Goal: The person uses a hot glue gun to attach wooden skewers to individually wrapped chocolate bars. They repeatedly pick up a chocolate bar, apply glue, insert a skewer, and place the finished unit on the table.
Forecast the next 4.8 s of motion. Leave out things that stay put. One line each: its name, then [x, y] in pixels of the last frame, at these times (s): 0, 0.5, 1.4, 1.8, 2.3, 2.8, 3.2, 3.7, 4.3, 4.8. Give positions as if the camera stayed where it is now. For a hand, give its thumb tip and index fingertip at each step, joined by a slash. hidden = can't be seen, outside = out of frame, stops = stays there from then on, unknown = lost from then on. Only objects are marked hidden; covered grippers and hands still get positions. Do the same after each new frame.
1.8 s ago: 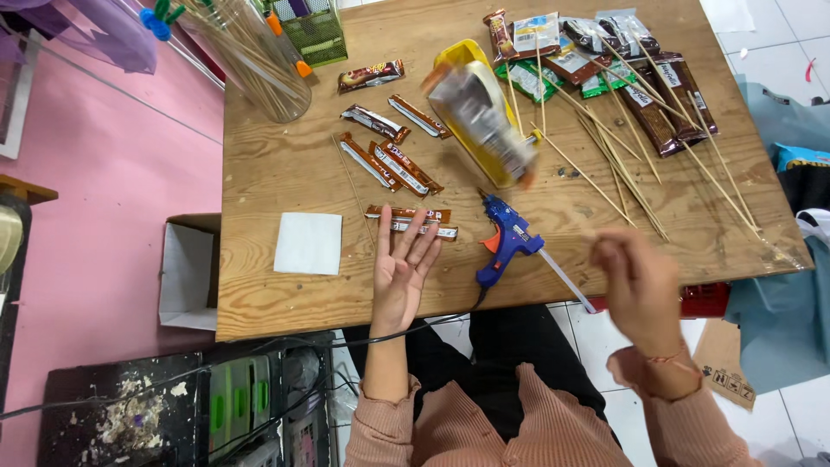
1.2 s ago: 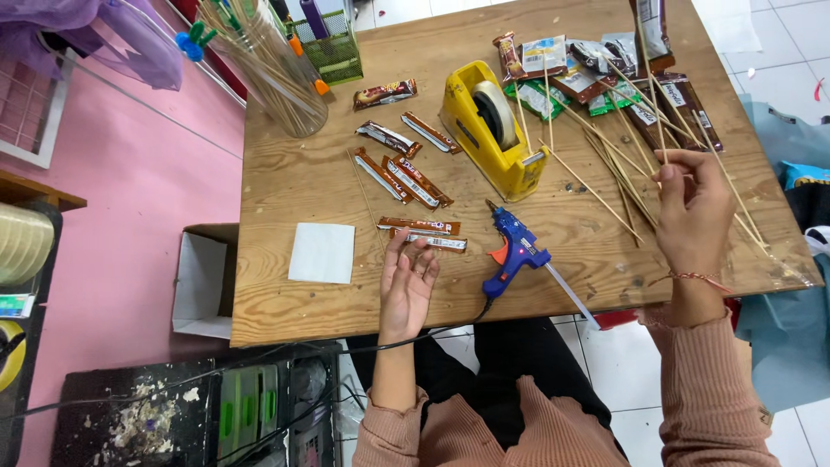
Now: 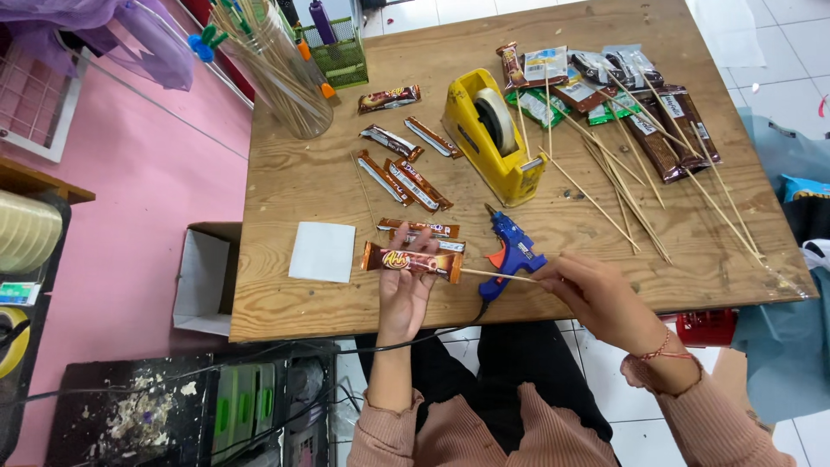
brown chocolate bar on a wooden skewer: [412, 262] [416, 263] [421, 231] [412, 246] [412, 245] [413, 247] [413, 239] [420, 238] [416, 251] [409, 243]
left hand: [405, 267]/[406, 227] [412, 264]/[417, 240] [420, 266]/[409, 242] [419, 258]/[404, 238] [429, 260]/[410, 240] [426, 263]/[413, 233] [418, 257]/[415, 236] [423, 257]/[422, 234] [434, 266]/[418, 232] [429, 257]/[409, 230]
right hand: [546, 283]/[538, 281] [545, 284]/[538, 283] [539, 291]/[526, 284] [524, 303]/[513, 294] [524, 306]/[515, 300] [552, 136]/[553, 134] [512, 135]/[519, 109] [530, 171]/[516, 142] [544, 178]/[518, 165] [471, 267]/[458, 222]

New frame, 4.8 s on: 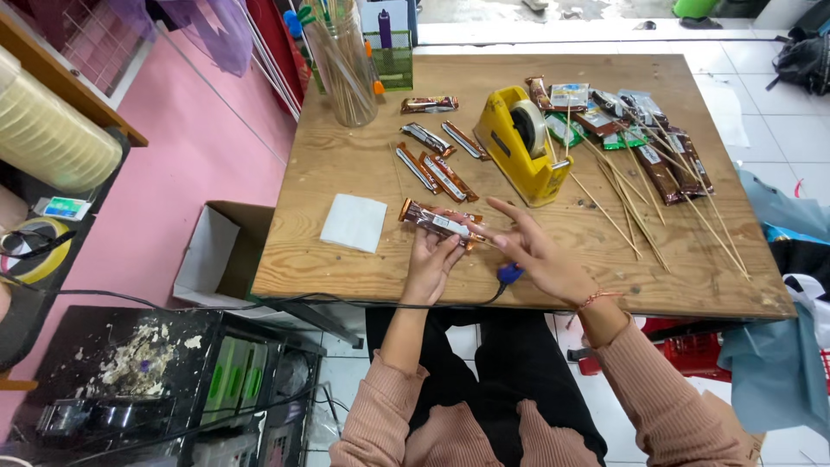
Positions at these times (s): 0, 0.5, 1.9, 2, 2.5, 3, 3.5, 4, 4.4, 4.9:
brown chocolate bar on a wooden skewer: [441, 223] [441, 219] [439, 225] [440, 224] [429, 236] [426, 240] [426, 238] [423, 241] [410, 239] outside
left hand: [458, 238]/[441, 213] [465, 242]/[441, 208] [440, 230]/[429, 207] [439, 229]/[432, 209] [431, 229]/[432, 215] [428, 230]/[424, 212] [423, 229]/[422, 209] [423, 235]/[429, 219] [407, 232]/[416, 220] [386, 226]/[415, 210]
right hand: [504, 239]/[495, 200] [460, 229]/[452, 193] [448, 244]/[454, 200] [442, 233]/[445, 204] [436, 268]/[444, 212] [438, 224]/[441, 217] [465, 195]/[458, 190] [456, 227]/[443, 227] [517, 255]/[519, 261] [783, 148]/[758, 157]

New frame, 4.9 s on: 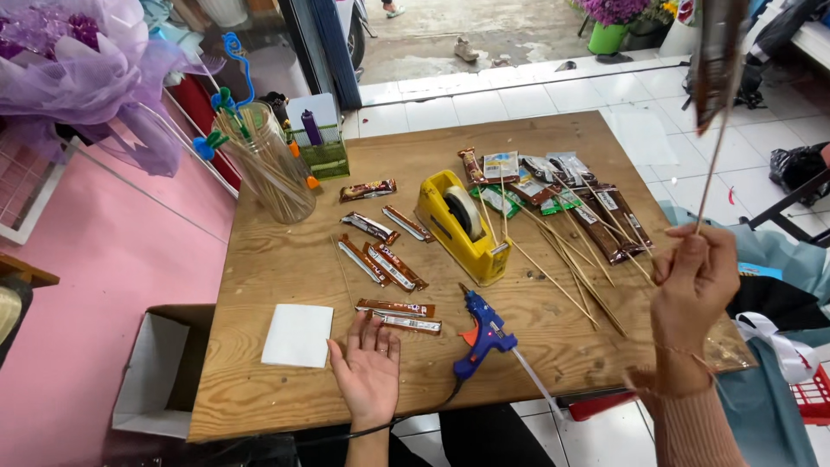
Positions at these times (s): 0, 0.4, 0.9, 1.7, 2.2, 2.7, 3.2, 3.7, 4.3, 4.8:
brown chocolate bar on a wooden skewer: [717, 58] [511, 188] stops
brown wrapped chocolate bar: [367, 191] [367, 191] [367, 191] [341, 265] [383, 329] [367, 353] [382, 353] [379, 349] [386, 354] [386, 354]
blue hot glue gun: [486, 328] [486, 328] [486, 328] [486, 328] [486, 328] [486, 328] [486, 330] [469, 364] [478, 377] [460, 379]
left hand: [330, 340]/[361, 315] [343, 341]/[363, 323] [360, 340]/[373, 327] [343, 346]/[363, 313] [361, 340]/[361, 318] [334, 342]/[345, 333] [357, 338]/[355, 312] [354, 335]/[366, 310] [366, 337]/[377, 315] [369, 338]/[381, 312]
right hand: [698, 233]/[679, 239] [579, 275]/[583, 262] [388, 187]/[385, 197] [335, 284]/[341, 261] [408, 347]/[397, 314] [422, 369]/[409, 351] [465, 373]/[470, 370] [480, 429]/[474, 379] [476, 386]/[465, 402] [458, 386]/[461, 407]

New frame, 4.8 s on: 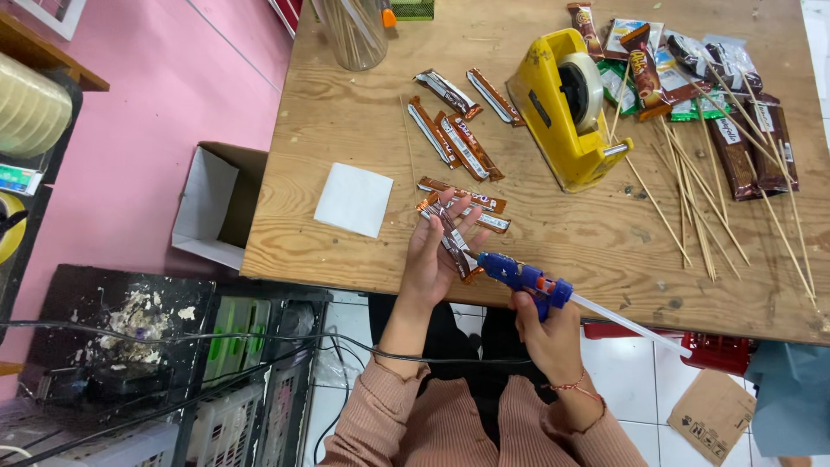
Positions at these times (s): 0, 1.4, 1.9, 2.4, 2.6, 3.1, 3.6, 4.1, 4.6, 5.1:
brown wrapped chocolate bar: [450, 239] [444, 238] [409, 218] [369, 178] [391, 197] [435, 201] [440, 206] stops
blue hot glue gun: [527, 283] [522, 294] [581, 248] [567, 223] stops
wooden skewer: [656, 208] [656, 208] [656, 208] [656, 208] [656, 208] [644, 189] [544, 236] [485, 247] stops
left hand: [436, 218]/[451, 193] [428, 222]/[440, 192] [378, 234]/[386, 195] [339, 191]/[344, 171] [358, 195]/[371, 172] [409, 193]/[423, 177] [415, 188]/[434, 178] [415, 189]/[437, 174] [415, 188]/[434, 176] [419, 187]/[430, 174]
right hand: [522, 289]/[518, 308] [517, 309]/[520, 294] [589, 253]/[552, 271] [573, 248]/[569, 303] [624, 240]/[608, 263] [657, 201]/[677, 202] [566, 264]/[555, 247] [509, 266]/[493, 254] stops

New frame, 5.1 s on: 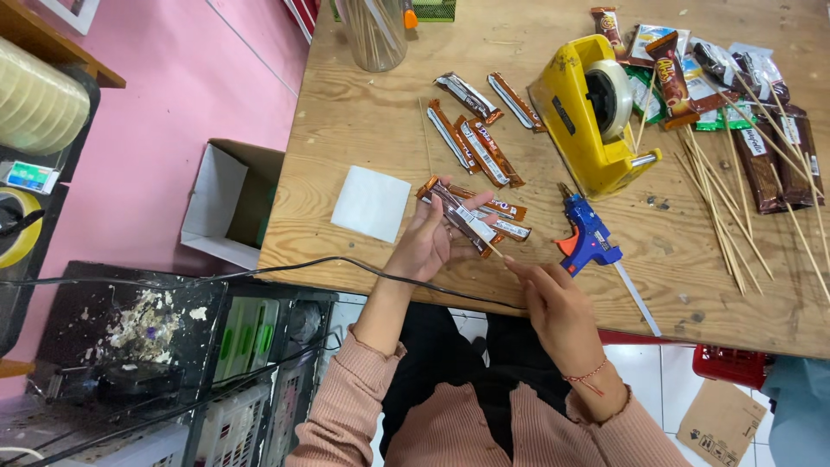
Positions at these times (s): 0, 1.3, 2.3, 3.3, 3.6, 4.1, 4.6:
brown wrapped chocolate bar: [460, 217] [449, 215] [448, 203] [455, 209] [461, 212] [465, 235] [446, 205]
wooden skewer: [506, 262] [517, 283] [530, 255] [513, 259] [520, 261] [514, 286] [536, 266]
left hand: [438, 195]/[449, 182] [454, 225]/[441, 187] [449, 205]/[432, 182] [475, 232]/[446, 177] [476, 237]/[448, 178] [472, 245]/[467, 202] [441, 197]/[447, 184]
right hand: [526, 284]/[506, 266] [654, 118]/[674, 79] [641, 192]/[678, 118] [476, 220]/[497, 160] [483, 218]/[501, 173] [488, 239]/[488, 212] [630, 135]/[642, 112]

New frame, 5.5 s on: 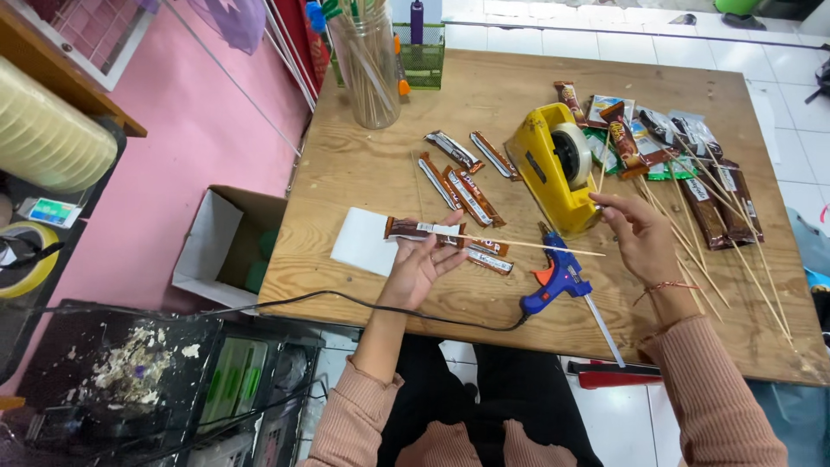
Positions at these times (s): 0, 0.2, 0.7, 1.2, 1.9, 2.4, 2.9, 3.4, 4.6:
brown wrapped chocolate bar: [425, 232] [433, 236] [435, 237] [434, 233] [422, 233] [423, 237] [434, 245] [422, 237] [674, 118]
wooden skewer: [516, 244] [529, 260] [527, 258] [510, 247] [510, 244] [469, 247] [488, 261] [503, 252] [727, 175]
left hand: [431, 232]/[421, 227] [458, 265]/[436, 232] [461, 264]/[449, 231] [447, 242]/[445, 223] [453, 247]/[445, 216] [462, 249]/[434, 217] [468, 262]/[448, 232] [453, 248]/[421, 230] [460, 246]/[452, 234]
right hand: [605, 210]/[597, 193] [605, 208]/[595, 192] [603, 213]/[595, 189] [498, 246]/[499, 222] [451, 234]/[451, 208] [455, 240]/[463, 198] [470, 234]/[465, 227] [516, 260]/[515, 258] [707, 199]/[724, 173]

